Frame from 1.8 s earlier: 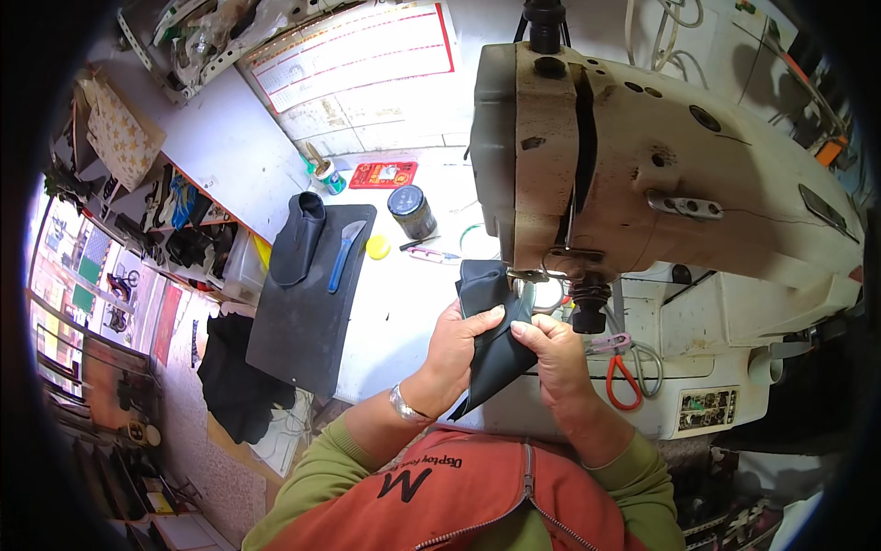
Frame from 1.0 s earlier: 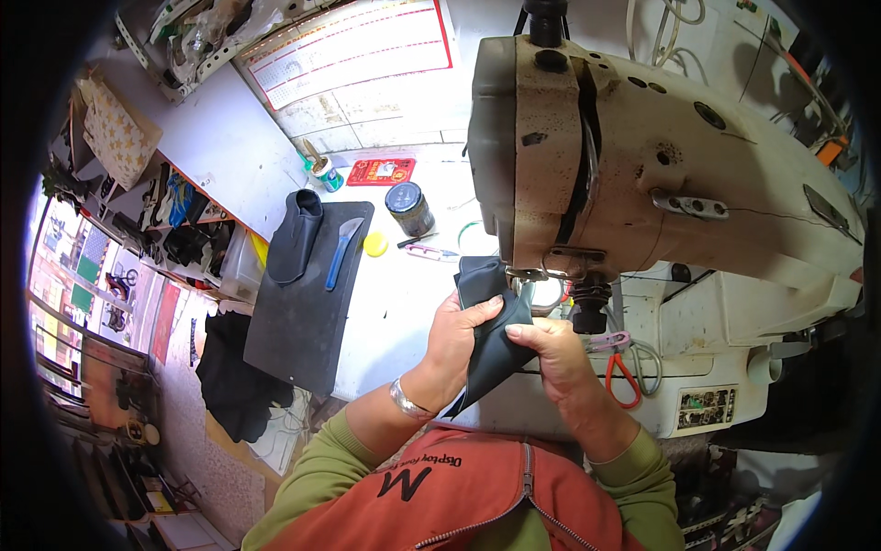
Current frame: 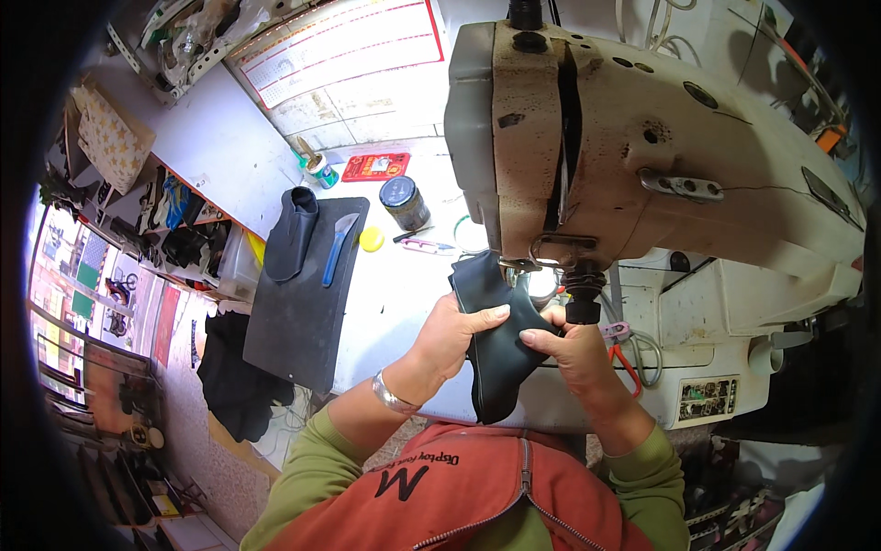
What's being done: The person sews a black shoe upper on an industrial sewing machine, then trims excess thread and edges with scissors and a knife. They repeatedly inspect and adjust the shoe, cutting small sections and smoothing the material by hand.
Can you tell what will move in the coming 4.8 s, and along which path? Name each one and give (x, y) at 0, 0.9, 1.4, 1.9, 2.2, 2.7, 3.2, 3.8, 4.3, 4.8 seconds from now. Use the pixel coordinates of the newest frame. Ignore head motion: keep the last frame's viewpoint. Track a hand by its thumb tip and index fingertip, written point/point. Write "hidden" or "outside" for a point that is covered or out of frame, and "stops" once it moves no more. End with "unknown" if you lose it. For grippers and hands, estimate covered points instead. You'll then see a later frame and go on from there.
black shoe upper: (498, 339) (494, 333) (490, 331) (485, 332) (481, 334) (489, 335) (491, 333) (486, 325) (476, 318) (470, 313)
left hand: (507, 308)/(508, 288) (499, 289)/(505, 283) (499, 279)/(504, 271) (501, 270)/(504, 261) (495, 302)/(505, 290) (504, 319)/(508, 300) (514, 320)/(517, 302) (510, 297)/(515, 291) (503, 291)/(510, 278) (505, 287)/(509, 274)
right hand: (524, 333)/(519, 326) (526, 331)/(527, 331) (527, 327)/(527, 329) (526, 329)/(528, 328) (522, 331)/(526, 328) (517, 333)/(530, 337) (528, 320)/(528, 326) (531, 316)/(528, 327) (523, 316)/(522, 329) (522, 315)/(520, 329)

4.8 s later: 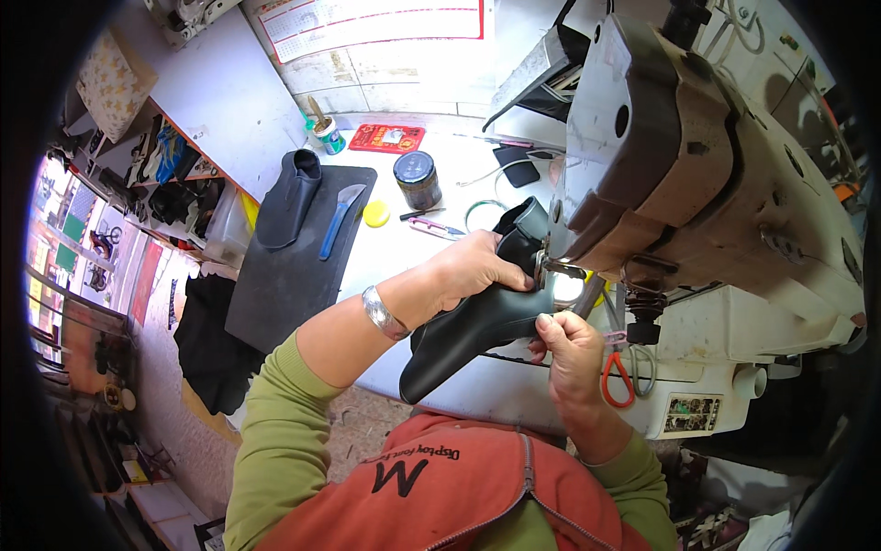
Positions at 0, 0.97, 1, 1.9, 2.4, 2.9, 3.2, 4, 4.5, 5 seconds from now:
black shoe upper: (486, 307) (461, 276) (462, 276) (464, 273) (464, 266) (464, 253) (466, 251) (463, 239) (462, 239) (483, 268)
left hand: (526, 284)/(530, 271) (516, 327)/(532, 311) (516, 327)/(532, 310) (517, 327)/(544, 316) (516, 321)/(540, 310) (508, 307)/(536, 300) (509, 309)/(539, 300) (509, 297)/(536, 290) (512, 292)/(530, 289) (539, 236)/(533, 209)
right hand: (541, 315)/(536, 329) (537, 311)/(531, 329) (537, 311)/(531, 329) (589, 251)/(573, 242) (556, 272)/(553, 273) (565, 260)/(560, 258) (574, 265)/(568, 263) (575, 268)/(561, 261) (570, 261)/(560, 261) (584, 261)/(567, 253)

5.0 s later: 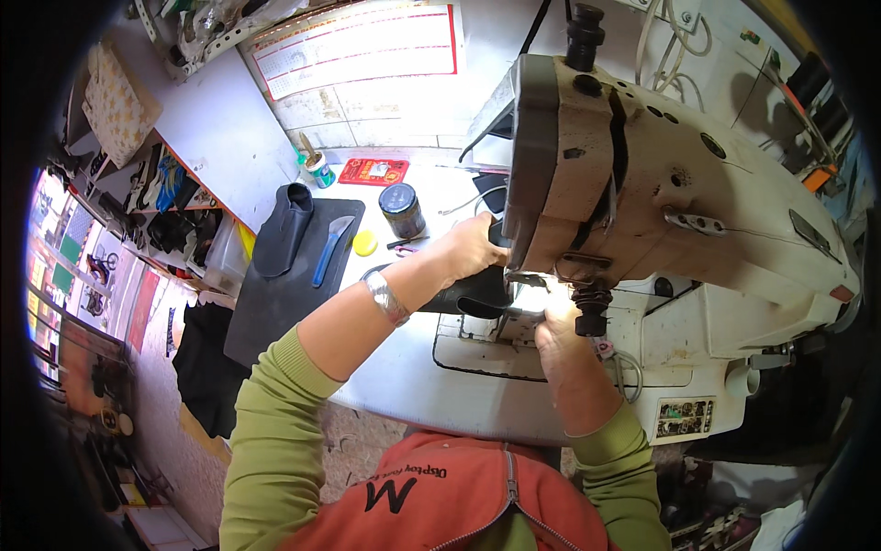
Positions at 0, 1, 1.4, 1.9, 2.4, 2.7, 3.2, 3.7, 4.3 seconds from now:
black shoe upper: (465, 289) (451, 300) (443, 306) (445, 305) (423, 294) (427, 300) (423, 302) stops
left hand: (515, 256)/(510, 232) (512, 250)/(494, 234) (500, 255)/(491, 238) (499, 248)/(488, 239) (467, 310)/(473, 294) (487, 315)/(490, 306) (490, 309)/(486, 298) (489, 306)/(490, 302) (482, 303)/(487, 290)
right hand: (563, 279)/(547, 272) (546, 333)/(548, 320) (479, 350)/(492, 307) (480, 353)/(498, 306) (465, 353)/(474, 305) (481, 338)/(485, 303) (486, 323)/(490, 298) (504, 317)/(494, 296) (509, 320)/(499, 302)

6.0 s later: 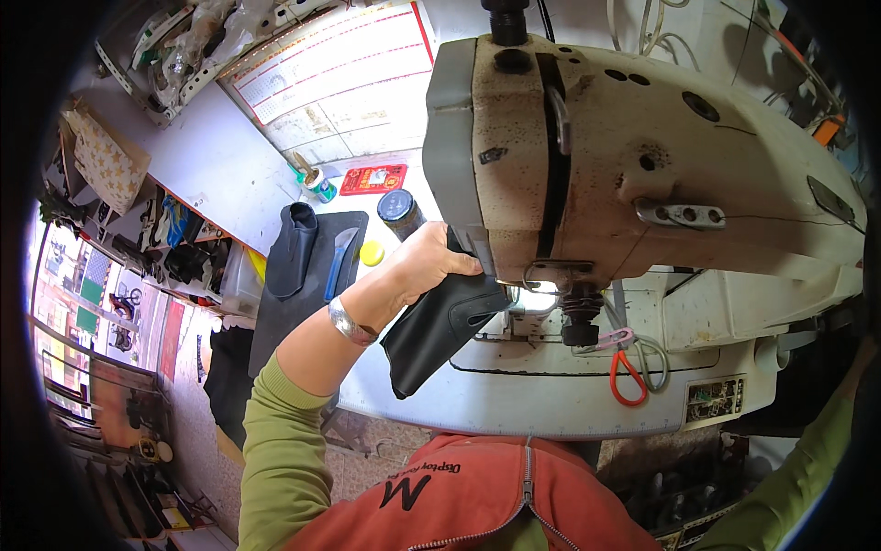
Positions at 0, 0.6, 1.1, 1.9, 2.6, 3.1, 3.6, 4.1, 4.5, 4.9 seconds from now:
black shoe upper: (443, 317) (446, 310) (447, 310) (449, 317) (447, 319) (450, 315) (454, 316) (386, 348) (437, 369) (439, 391)
pink thread snips: (610, 340) (610, 340) (610, 340) (610, 340) (610, 340) (610, 340) (610, 340) (610, 340) (610, 340) (553, 355)
left hand: (480, 265)/(491, 239) (482, 265)/(493, 241) (482, 265)/(493, 239) (479, 265)/(487, 249) (479, 263)/(486, 245) (482, 266)/(490, 251) (479, 271)/(486, 256) (380, 319)/(382, 303) (416, 361)/(403, 344) (472, 337)/(469, 330)

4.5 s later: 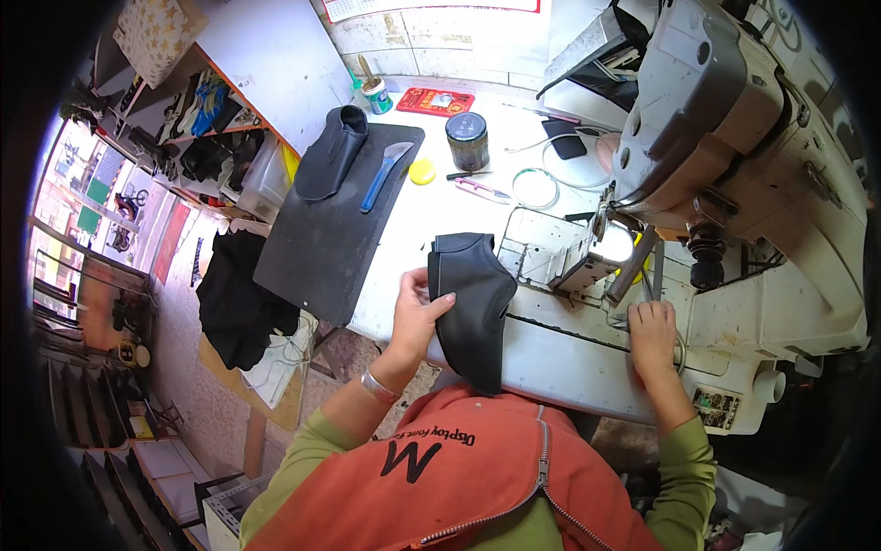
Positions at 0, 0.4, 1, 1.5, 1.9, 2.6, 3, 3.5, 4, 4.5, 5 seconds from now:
black shoe upper: (472, 306) (472, 329) (479, 323) (478, 326) (484, 319) (501, 292) (489, 281) (487, 269) (481, 267) (487, 266) (455, 299)
pink thread snips: (619, 318) (584, 320) (520, 297) (524, 287) (532, 301) (510, 312) (501, 321) (505, 326) (503, 328) (502, 326) (588, 330)
left hand: (453, 292)/(440, 272) (520, 279)/(519, 271) (511, 269)/(506, 271) (512, 281)/(507, 286) (498, 262)/(501, 259) (483, 302)/(493, 253) (475, 309)/(471, 270) (480, 314)/(467, 279) (473, 316)/(459, 282) (471, 317)/(455, 277) (434, 293)/(430, 245)
right hand: (637, 322)/(635, 307) (582, 330)/(585, 318) (519, 307)/(531, 289) (526, 300)/(528, 291) (533, 309)/(539, 299) (519, 320)/(529, 314) (502, 327)/(516, 323) (502, 335)/(519, 328) (498, 337)/(517, 328) (503, 332)/(508, 333) (578, 337)/(591, 323)

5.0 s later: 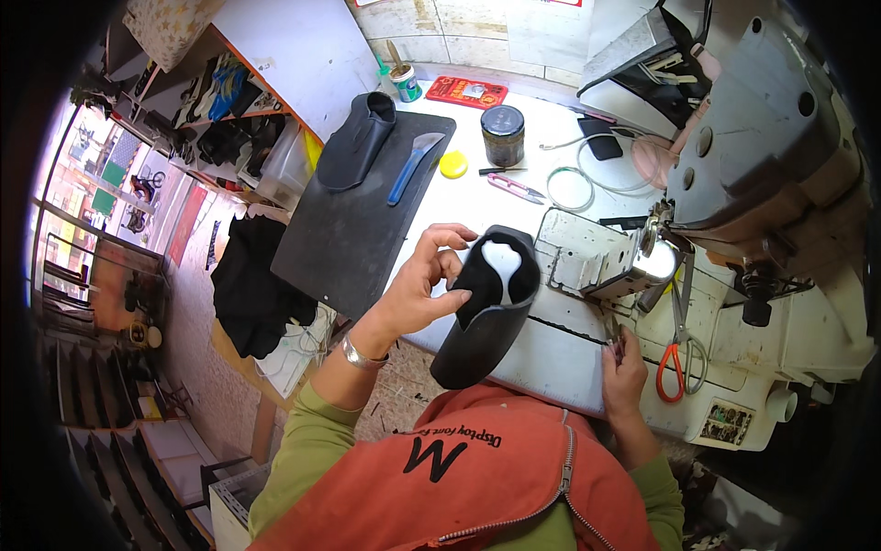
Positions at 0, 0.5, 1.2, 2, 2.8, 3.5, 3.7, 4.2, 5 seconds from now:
black shoe upper: (489, 306) (507, 359) (504, 353) (501, 357) (500, 379) (486, 341) (474, 329) (510, 333) (506, 311)
left hand: (467, 298)/(465, 248) (515, 345)/(514, 319) (526, 350)/(525, 337) (525, 354)/(527, 344) (524, 369)/(524, 356) (513, 346)/(516, 340) (508, 346)/(515, 339) (503, 327)/(511, 319) (498, 325)/(503, 303)
right hand: (606, 346)/(619, 331) (528, 349)/(533, 334) (541, 349)/(531, 340) (548, 353)/(549, 345) (548, 371)/(552, 371) (549, 348)/(558, 345) (540, 348)/(547, 345) (557, 350)/(564, 350) (679, 383)/(696, 351)

